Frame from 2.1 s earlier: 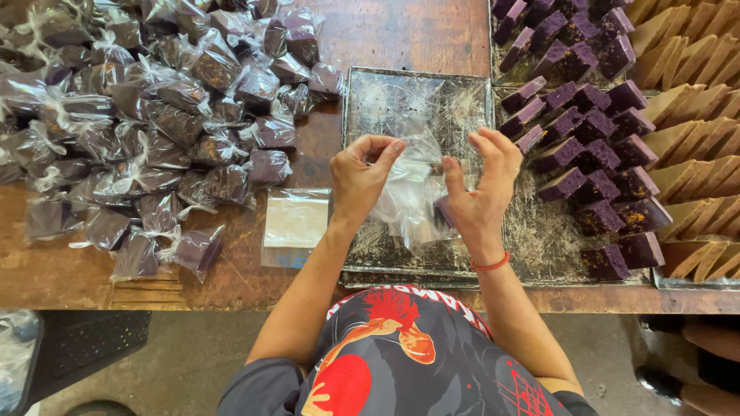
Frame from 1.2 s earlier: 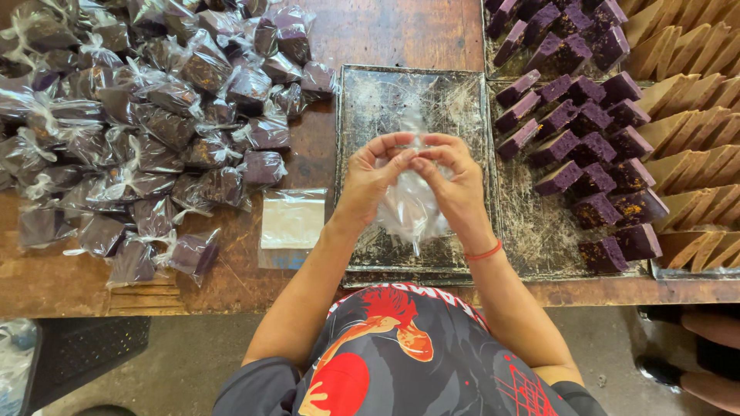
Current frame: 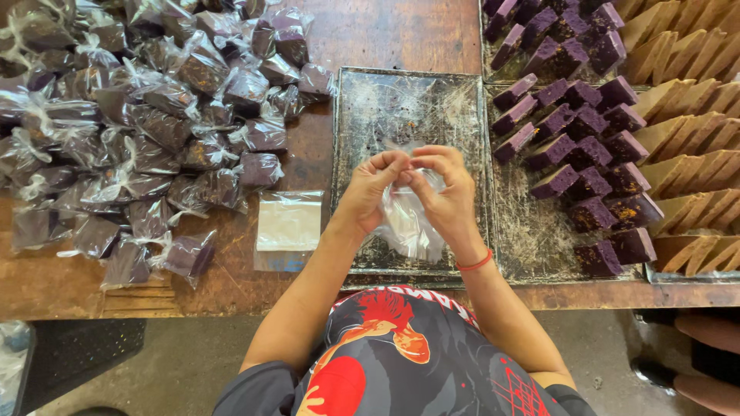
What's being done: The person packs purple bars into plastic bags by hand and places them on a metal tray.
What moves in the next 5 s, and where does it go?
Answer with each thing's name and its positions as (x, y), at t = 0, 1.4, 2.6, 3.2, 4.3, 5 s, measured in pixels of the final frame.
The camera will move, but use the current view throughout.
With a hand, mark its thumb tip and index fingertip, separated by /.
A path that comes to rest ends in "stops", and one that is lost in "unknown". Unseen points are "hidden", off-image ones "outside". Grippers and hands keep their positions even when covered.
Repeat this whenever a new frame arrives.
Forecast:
clear plastic bag: (407, 210) (421, 183) (394, 191) (393, 205) (402, 199) (385, 183)
purple bar: (515, 142) (515, 142) (425, 138) (409, 154) (407, 199) (397, 189)
left hand: (401, 160)/(406, 160) (421, 159)/(416, 159) (407, 159)/(416, 126) (400, 166)/(406, 116) (390, 158)/(388, 152) (399, 168)/(402, 165)
right hand: (407, 174)/(414, 165) (457, 155)/(456, 161) (432, 159)/(448, 128) (411, 161)/(414, 134) (439, 156)/(436, 152) (410, 163)/(403, 159)

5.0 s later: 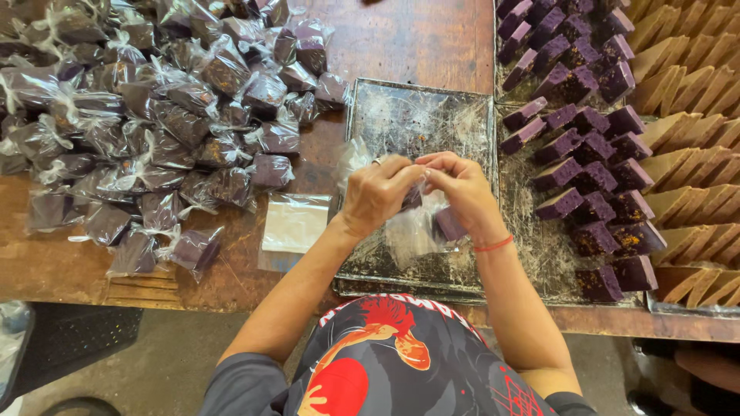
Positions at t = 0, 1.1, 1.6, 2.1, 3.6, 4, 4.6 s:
clear plastic bag: (399, 187) (278, 2) hidden hidden hidden hidden hidden
purple bar: (410, 194) (274, 1) hidden hidden hidden hidden hidden
clear plastic bag: hidden hidden (399, 163) (409, 168) (411, 184) (405, 180) (411, 202)
purple bar: (594, 239) (594, 239) (594, 239) (594, 239) (594, 221) (593, 175) (434, 162)
left hand: (414, 174)/(418, 171) (338, 171)/(327, 149) (395, 144)/(377, 117) (402, 157)/(393, 158) (403, 158)/(411, 141) (409, 160)/(406, 133) (423, 166)/(430, 136)
right hand: (424, 170)/(417, 166) (360, 117)/(359, 91) (445, 130)/(436, 138) (440, 143)/(458, 112) (575, 232)/(612, 221) (575, 188)/(600, 181) (439, 181)/(449, 152)

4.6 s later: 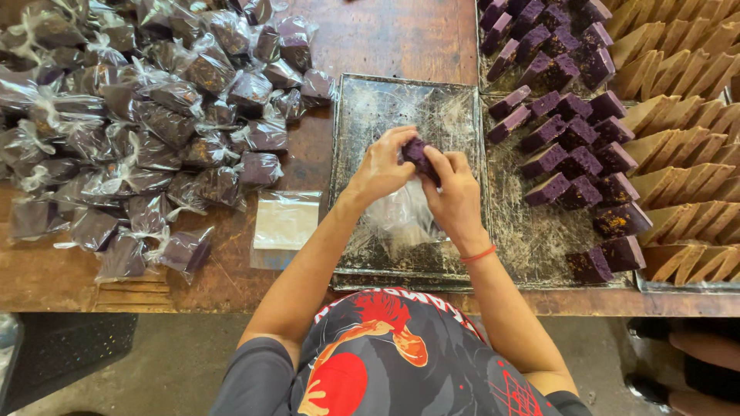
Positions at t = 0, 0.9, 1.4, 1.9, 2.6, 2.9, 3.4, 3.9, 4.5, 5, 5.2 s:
clear plastic bag: (399, 196) (386, 160) (403, 164) (387, 200) (390, 190) (394, 190) (404, 186) outside hidden hidden hidden
purple bar: (419, 155) (398, 151) (406, 159) (401, 189) (396, 172) (400, 176) (408, 188) outside hidden hidden hidden
clear plastic bag: hidden hidden hidden hidden hidden hidden hidden (382, 200) (408, 160) (423, 212) (402, 189)
left hand: (410, 160)/(414, 130) (386, 159)/(386, 130) (382, 170)/(391, 161) (393, 170)/(395, 184) (392, 152)/(400, 160) (398, 157)/(398, 160) (378, 180)/(371, 165) (361, 158)/(372, 136) (385, 148)/(388, 155) (425, 184)/(425, 185) (394, 166)/(396, 158)
right hand: (426, 174)/(433, 144) (416, 161)/(425, 155) (441, 160)/(439, 159) (401, 166)/(399, 161) (396, 168)/(391, 155) (409, 163)/(409, 160) (408, 159)/(409, 168) (382, 162)/(367, 159) (437, 142)/(434, 141) (462, 177)/(462, 176) (535, 200)/(556, 186)

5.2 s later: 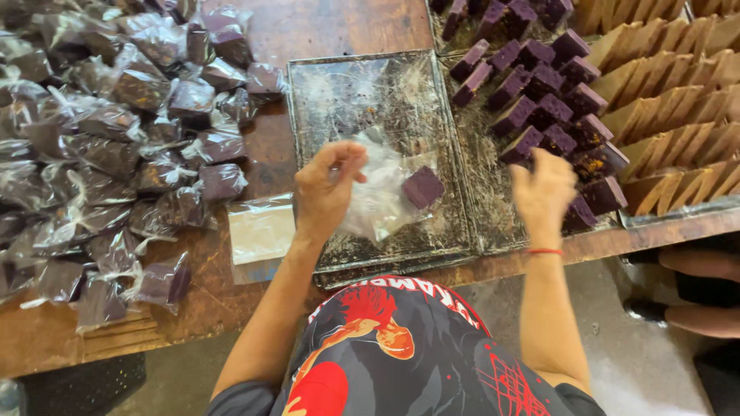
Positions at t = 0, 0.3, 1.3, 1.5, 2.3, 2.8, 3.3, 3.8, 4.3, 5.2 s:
clear plastic bag: (372, 185) (374, 181) (392, 215) (374, 175) (374, 159) (371, 210) (374, 203) (327, 143) outside hidden
purple bar: (578, 214) (570, 215) (430, 183) (379, 171) (366, 162) (387, 202) (369, 181) (342, 136) outside hidden
clear plastic bag: hidden hidden hidden hidden hidden hidden hidden hidden (394, 164) (412, 137)
left hand: (360, 161)/(361, 153) (357, 161)/(359, 138) (399, 175)/(414, 130) (365, 158)/(381, 123) (352, 136)/(344, 136) (385, 159)/(386, 178) (377, 154)/(382, 156) (307, 86)/(313, 87) (385, 140)/(394, 124) (376, 141)/(382, 135)
right hand: (515, 173)/(534, 156) (559, 216)/(584, 205) (406, 139)/(409, 132) (398, 144)/(396, 146) (408, 139)/(404, 136) (383, 146)/(372, 143) (385, 160)/(377, 149) (394, 177)/(396, 148) (401, 167)/(399, 144) (412, 145)/(446, 118)

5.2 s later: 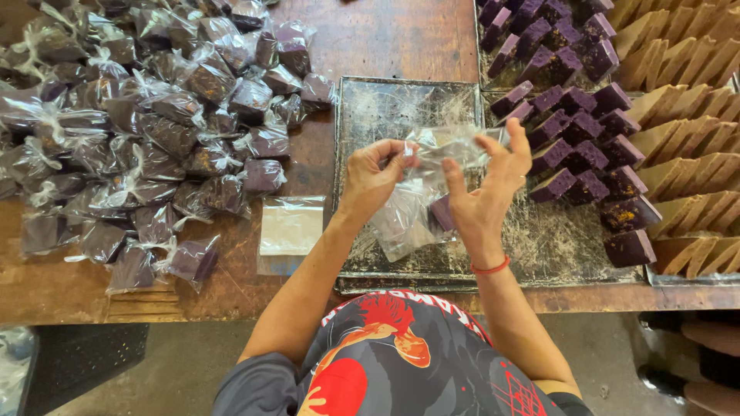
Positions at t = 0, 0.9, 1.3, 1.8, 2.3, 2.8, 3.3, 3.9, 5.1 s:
clear plastic bag: (445, 153) (435, 208) (421, 200) (422, 176) (404, 204) (410, 214) (399, 161) (411, 120) (399, 193)
purple bar: (552, 185) (552, 185) (548, 184) (490, 140) (429, 167) (418, 160) (406, 153) (411, 119) (404, 181)
left hand: (411, 153)/(416, 149) (432, 173)/(433, 161) (412, 179)/(431, 175) (417, 164)/(420, 141) (413, 168)/(427, 136) (415, 187)/(439, 148) (407, 169)/(407, 125) (401, 168)/(406, 172) (400, 160)/(401, 166)
right hand: (445, 159)/(480, 138) (455, 173)/(454, 173) (545, 165)/(586, 156) (492, 157)/(518, 129) (431, 186)/(435, 157) (420, 174)/(427, 169) (425, 156)/(422, 152) (464, 164)/(458, 166) (406, 176)/(401, 167)

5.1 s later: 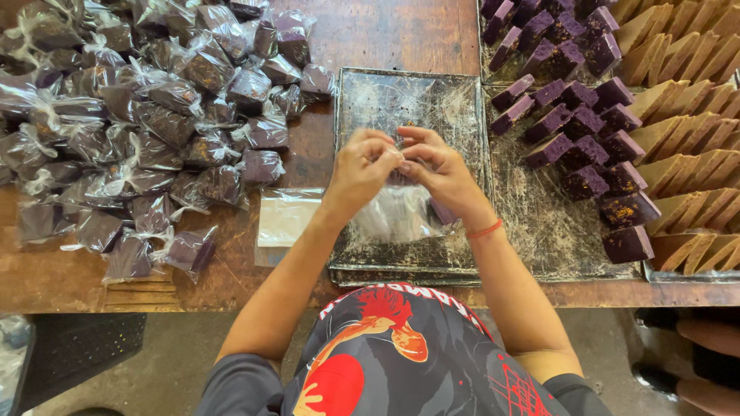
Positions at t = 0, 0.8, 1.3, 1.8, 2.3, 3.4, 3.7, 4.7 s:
clear plastic bag: (395, 185) (392, 172) outside hidden hidden hidden hidden hidden
purple bar: (400, 173) (392, 174) outside hidden hidden hidden hidden hidden
clear plastic bag: hidden hidden hidden (409, 151) (407, 165) (413, 187) (408, 194) (431, 194)
left hand: (396, 152)/(397, 158) (376, 154)/(375, 147) (355, 161)/(355, 143) (413, 147)/(393, 120) (381, 131)/(386, 124) (410, 153)/(411, 155) (413, 158)/(413, 159) (422, 170)/(434, 168)
right hand: (402, 168)/(397, 159) (422, 171)/(422, 176) (372, 121)/(367, 99) (451, 134)/(442, 143) (440, 155)/(455, 164) (445, 141)/(451, 133) (437, 148)/(456, 127) (546, 190)/(568, 178)

